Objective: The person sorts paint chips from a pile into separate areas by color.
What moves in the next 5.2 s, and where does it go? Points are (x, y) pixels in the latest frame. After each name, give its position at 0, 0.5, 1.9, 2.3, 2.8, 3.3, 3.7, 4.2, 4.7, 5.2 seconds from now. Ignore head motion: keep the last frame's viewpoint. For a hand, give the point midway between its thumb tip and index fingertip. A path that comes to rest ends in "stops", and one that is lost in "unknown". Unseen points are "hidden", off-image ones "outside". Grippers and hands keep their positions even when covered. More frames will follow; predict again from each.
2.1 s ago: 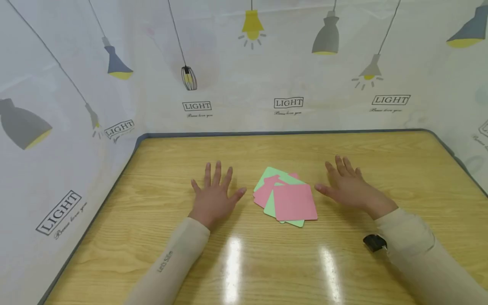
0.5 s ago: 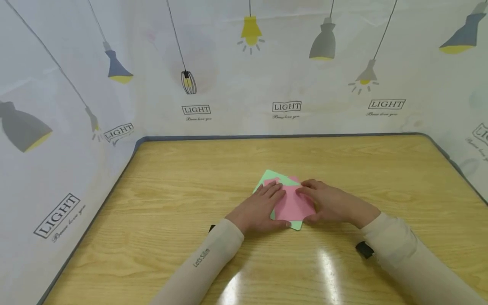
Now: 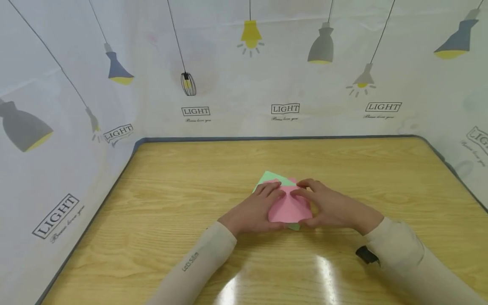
pink square paint chip: (291, 205) (310, 244) (326, 257) (334, 252) stops
green square paint chip: (274, 204) (274, 204) (274, 204) (274, 204) (287, 200) (285, 201) (285, 202) (283, 204) (271, 221) (253, 253)
left hand: (285, 206) (301, 247) (317, 260) (292, 207) (283, 198) (283, 198) (282, 196) (283, 204) (270, 221) (255, 250)
right hand: (294, 205) (313, 241) (330, 258) (308, 210) (288, 203) (287, 206) (288, 207) (286, 207) (274, 221) (255, 248)

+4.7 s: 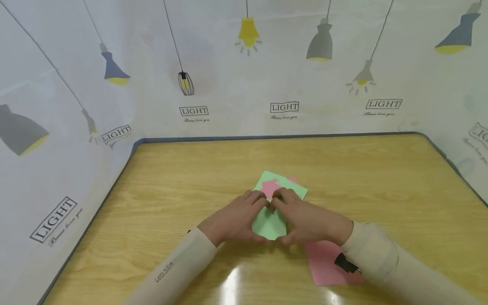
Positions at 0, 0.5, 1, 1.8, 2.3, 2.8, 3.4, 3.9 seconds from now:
green square paint chip: (270, 222) (253, 254) (253, 254) (244, 251) stops
pink square paint chip: (271, 190) (271, 190) (271, 190) (271, 190) (274, 204) (276, 206) (276, 207) (285, 210)
left hand: (269, 221) (255, 251) (254, 248) (264, 226) (275, 208) (280, 208) (279, 203) (287, 209)
right hand: (273, 221) (255, 249) (253, 252) (266, 224) (278, 205) (278, 207) (279, 205) (286, 210)

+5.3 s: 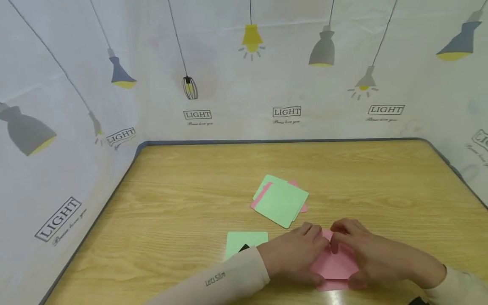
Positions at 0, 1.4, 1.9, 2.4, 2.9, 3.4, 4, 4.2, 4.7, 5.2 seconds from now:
green square paint chip: (281, 204) (281, 204) (281, 204) (283, 204) (282, 204) (280, 206) (281, 208) (276, 212) (257, 235) (254, 255)
left hand: (321, 258) (315, 244) (291, 202) (280, 193) (279, 195) (284, 202) (280, 205) (276, 209) (256, 235) (249, 254)
right hand: (337, 261) (332, 252) (306, 212) (284, 204) (285, 210) (285, 205) (280, 207) (276, 211) (263, 234) (257, 254)

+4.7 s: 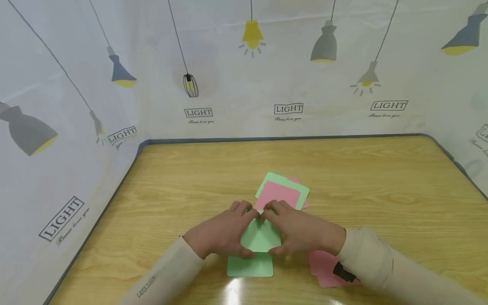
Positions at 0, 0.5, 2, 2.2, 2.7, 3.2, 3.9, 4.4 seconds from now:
green square paint chip: (260, 234) (257, 254) (261, 239) stops
pink square paint chip: (278, 197) (278, 197) (278, 197) (285, 197) (284, 198) (282, 201) (299, 210) (333, 243)
left hand: (259, 233) (251, 252) (269, 209) (273, 196) (277, 197) (281, 199) (296, 208) (317, 243)
right hand: (265, 232) (260, 252) (279, 216) (282, 210) (283, 202) (283, 201) (298, 210) (330, 239)

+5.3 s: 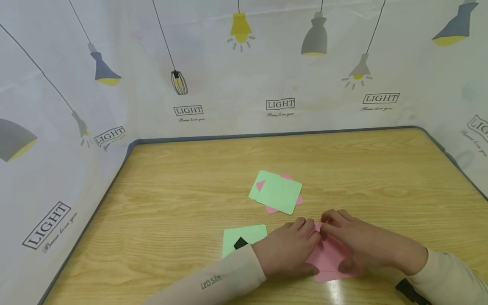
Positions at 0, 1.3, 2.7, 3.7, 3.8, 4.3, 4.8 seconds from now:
pink square paint chip: (329, 252) (329, 240) stops
green square paint chip: (277, 192) (275, 192) (279, 196) (257, 239) (255, 244) (249, 249) (250, 249)
left hand: (313, 250) (271, 186) (280, 194) (251, 235) (249, 239) stops
right hand: (326, 247) (280, 197) (280, 196) (258, 233) (257, 237) stops

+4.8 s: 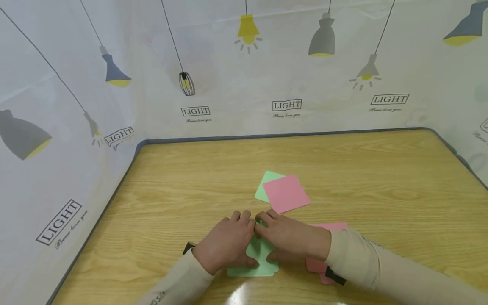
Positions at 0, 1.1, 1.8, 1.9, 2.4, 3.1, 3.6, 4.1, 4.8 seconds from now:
green square paint chip: (258, 248) (267, 241) stops
pink square paint chip: (286, 193) (286, 198) (287, 198) (286, 198) (288, 198) (317, 226) (334, 249) stops
left hand: (253, 243) (280, 202) (284, 196) (284, 196) (286, 197) (308, 227) (321, 250) (318, 243) (316, 243)
right hand: (262, 241) (286, 200) (287, 195) (287, 196) (288, 198) (316, 224) (327, 247) stops

